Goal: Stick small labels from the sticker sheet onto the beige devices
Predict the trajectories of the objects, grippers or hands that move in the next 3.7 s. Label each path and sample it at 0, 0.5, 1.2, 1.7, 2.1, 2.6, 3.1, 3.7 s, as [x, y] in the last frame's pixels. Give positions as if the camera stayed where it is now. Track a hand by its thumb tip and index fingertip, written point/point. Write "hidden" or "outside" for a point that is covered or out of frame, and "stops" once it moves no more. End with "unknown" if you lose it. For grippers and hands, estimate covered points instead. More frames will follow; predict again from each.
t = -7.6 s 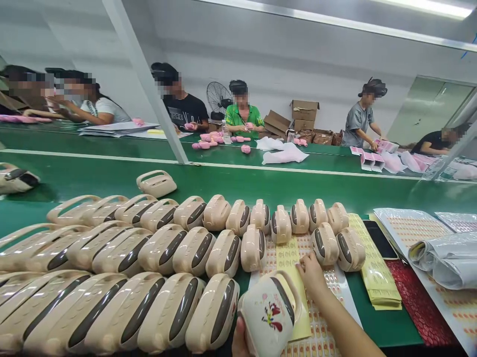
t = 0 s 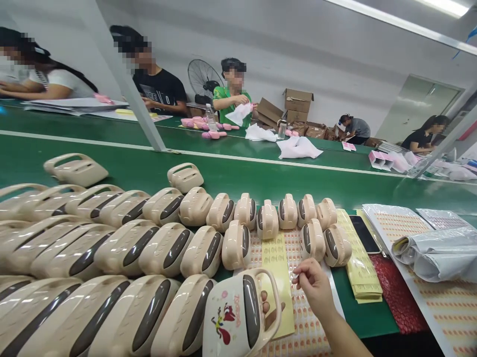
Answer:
beige device with handle: [238, 314] [232, 309] [253, 307] [258, 301] [262, 296] [266, 296] [262, 294] [266, 304]
left hand: [230, 302]/[248, 288] [223, 303]/[240, 282] [229, 305]/[241, 288] [235, 294]/[253, 283] [247, 280]/[249, 265] [254, 280]/[253, 265] [246, 279]/[256, 269] [258, 312]/[254, 277]
right hand: [298, 273]/[293, 277] [291, 303]/[279, 302] [288, 256]/[284, 253] [282, 253]/[285, 248] [274, 291]/[281, 275] [270, 295]/[280, 278] [283, 284]/[286, 272] [287, 283]/[290, 258]

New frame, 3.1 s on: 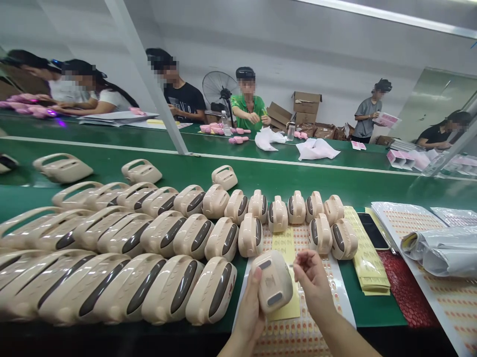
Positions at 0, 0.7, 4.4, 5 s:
beige device with handle: [272, 282] [279, 288] [254, 276] [254, 276]
beige device with handle: [320, 235] [320, 235] [301, 303] [297, 301]
left hand: [259, 264]/[267, 258] [269, 291]/[265, 264] [291, 281]/[296, 276] [275, 276]/[296, 277]
right hand: [291, 269]/[294, 260] [295, 269]/[297, 247] [304, 293]/[305, 276] [319, 279]/[318, 258]

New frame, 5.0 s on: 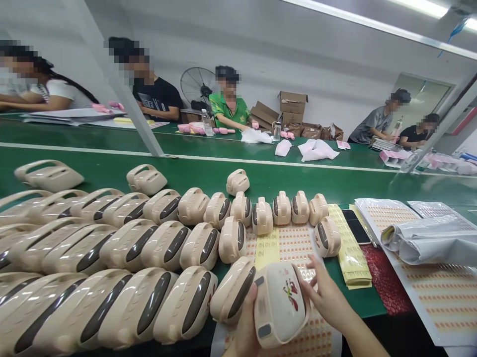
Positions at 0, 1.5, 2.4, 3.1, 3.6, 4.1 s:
beige device with handle: [280, 303] hidden [306, 237] stops
beige device with handle: [238, 181] hidden hidden hidden [280, 307] [280, 305]

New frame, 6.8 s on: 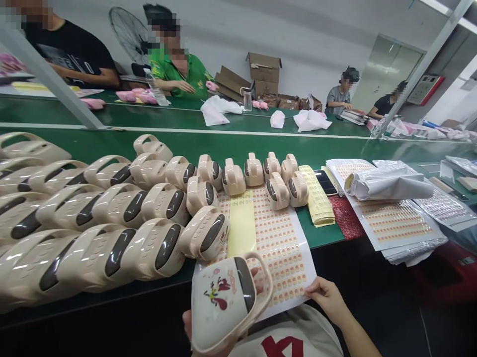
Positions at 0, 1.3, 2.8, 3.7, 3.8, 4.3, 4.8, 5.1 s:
beige device with handle: hidden [253, 267] [234, 269] [233, 269] [239, 270] [266, 287] stops
right hand: [306, 289]/[308, 293] [270, 266]/[272, 266] [301, 294]/[294, 281] [306, 285]/[305, 293] [314, 274]/[312, 283] [271, 269]/[276, 270] [266, 274]/[274, 273] [268, 269]/[273, 272]

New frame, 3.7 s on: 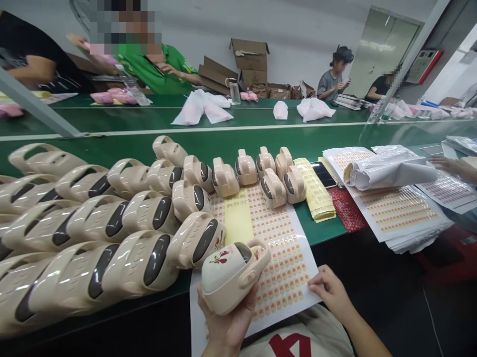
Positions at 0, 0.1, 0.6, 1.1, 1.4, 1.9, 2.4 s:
beige device with handle: [232, 275] [238, 274] [268, 291] [268, 292] [268, 291] [268, 295] [278, 252]
left hand: [200, 289]/[228, 257] [209, 292]/[226, 260] [270, 322]/[262, 265] [273, 320]/[264, 267] [272, 317]/[262, 266] [273, 318]/[263, 273] [270, 261]/[260, 225]
right hand: [310, 282]/[310, 289] [317, 270]/[316, 279] [270, 275]/[276, 274] [266, 278]/[275, 276] [268, 273]/[274, 275] [270, 283]/[266, 251] [292, 215]/[292, 223]

